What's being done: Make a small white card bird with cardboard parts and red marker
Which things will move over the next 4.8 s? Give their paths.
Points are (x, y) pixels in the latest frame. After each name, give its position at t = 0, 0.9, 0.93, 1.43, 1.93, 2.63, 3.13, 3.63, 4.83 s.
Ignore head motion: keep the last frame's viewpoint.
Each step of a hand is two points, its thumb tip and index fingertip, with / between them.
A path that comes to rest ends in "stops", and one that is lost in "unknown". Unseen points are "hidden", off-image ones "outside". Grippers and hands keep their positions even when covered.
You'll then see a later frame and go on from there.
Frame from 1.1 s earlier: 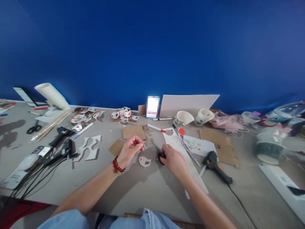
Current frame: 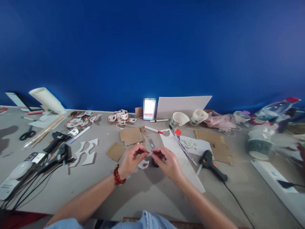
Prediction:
black glue gun with orange trigger: (209, 162) (211, 161) (211, 161) (209, 160) (243, 158) (174, 150) (174, 147) (166, 153) (162, 154)
tiny red beak piece: (147, 153) (144, 148) stops
left hand: (147, 153)/(146, 153) (144, 148)/(143, 148) (144, 148)/(143, 148) (144, 148)/(143, 148) (144, 148)/(143, 148) (142, 146)/(141, 147) (142, 145)/(140, 146) (145, 147)/(143, 148) (143, 149)/(143, 152)
right hand: (155, 154)/(154, 153) (214, 168)/(214, 155) (215, 168)/(215, 155) (212, 165)/(218, 150) (233, 163)/(249, 155) (167, 154)/(163, 149) (170, 150)/(165, 154) (159, 158)/(159, 162) (156, 159)/(156, 164)

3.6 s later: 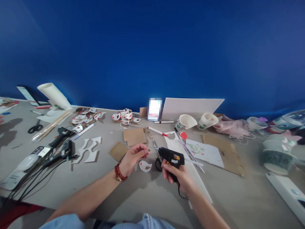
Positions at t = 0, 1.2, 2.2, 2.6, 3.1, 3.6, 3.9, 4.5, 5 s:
black glue gun with orange trigger: (172, 159) (167, 160) (166, 162) (166, 162) (169, 160) (203, 155) (217, 167) stops
white card bird with red cheek: (145, 166) (145, 166) (145, 166) (145, 166) (145, 166) (145, 166) (145, 166) (145, 166) (153, 159)
tiny red beak piece: (149, 150) (148, 151) (150, 153) (150, 153) (150, 154) (146, 148) (143, 145) (141, 148) (142, 151)
right hand: (163, 164)/(163, 167) (160, 164)/(159, 169) (159, 167)/(159, 172) (160, 166)/(159, 170) (162, 165)/(160, 169) (201, 162)/(202, 156) (221, 175)/(220, 167) (149, 170)/(148, 162) (151, 162)/(156, 162)

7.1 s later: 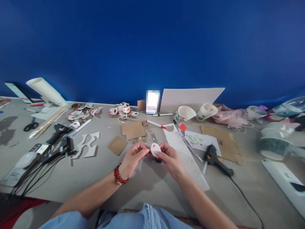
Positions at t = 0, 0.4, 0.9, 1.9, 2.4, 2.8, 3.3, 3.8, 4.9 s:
left hand: (149, 150)/(146, 153) (149, 150)/(146, 153) (149, 150)/(146, 153) (150, 150)/(147, 153) (148, 151)/(148, 153) (151, 154)/(151, 154) (150, 154)/(150, 154) (146, 147)/(148, 148) (140, 151)/(141, 152)
right hand: (156, 152)/(159, 152) (156, 152)/(159, 152) (156, 151)/(159, 152) (155, 152)/(159, 152) (155, 152)/(159, 152) (152, 156)/(156, 156) (152, 156)/(154, 153) (155, 154)/(156, 150) (158, 147)/(159, 145)

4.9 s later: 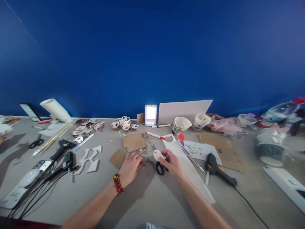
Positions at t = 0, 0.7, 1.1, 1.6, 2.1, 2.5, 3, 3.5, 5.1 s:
white card bird with red cheek: (159, 155) (153, 163) stops
left hand: (141, 163)/(143, 164) (134, 156)/(137, 157) (131, 149)/(133, 151) (134, 156)/(135, 157) (136, 158)/(136, 158) (138, 159)/(138, 159) stops
right hand: (158, 158)/(160, 156) (156, 166)/(155, 162) (157, 167)/(155, 163) (157, 166)/(155, 163) (157, 166)/(155, 162) (157, 166)/(155, 162) (156, 167)/(153, 162) (156, 162)/(154, 158) (209, 227)/(177, 226)

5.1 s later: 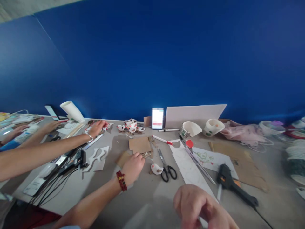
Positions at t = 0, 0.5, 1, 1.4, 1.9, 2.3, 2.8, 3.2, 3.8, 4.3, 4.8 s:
left hand: (142, 162)/(142, 164) (141, 163)/(142, 165) (142, 162)/(143, 164) (151, 171)/(155, 172) (153, 167)/(152, 168) (153, 169)/(157, 171) (155, 170)/(156, 169) (156, 172)/(159, 167) (152, 166)/(154, 170) (155, 154)/(156, 158) (137, 190)/(147, 183)

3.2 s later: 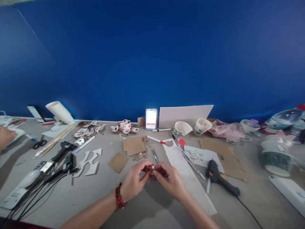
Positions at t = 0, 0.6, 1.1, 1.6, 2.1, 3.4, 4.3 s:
white card bird with red cheek: (151, 168) (151, 168) (151, 168) (151, 168) (138, 194) (148, 167) (144, 167)
left hand: (150, 172)/(153, 167) (146, 166)/(148, 170) (149, 154)/(150, 158) (131, 192)/(142, 183) (136, 200)/(141, 185) (145, 169)/(147, 170) (140, 162)/(140, 163)
right hand: (155, 171)/(155, 175) (173, 171)/(174, 175) (152, 198)/(152, 200) (158, 181)/(156, 183) (170, 164)/(173, 167) (160, 178)/(161, 180) (163, 164)/(166, 167)

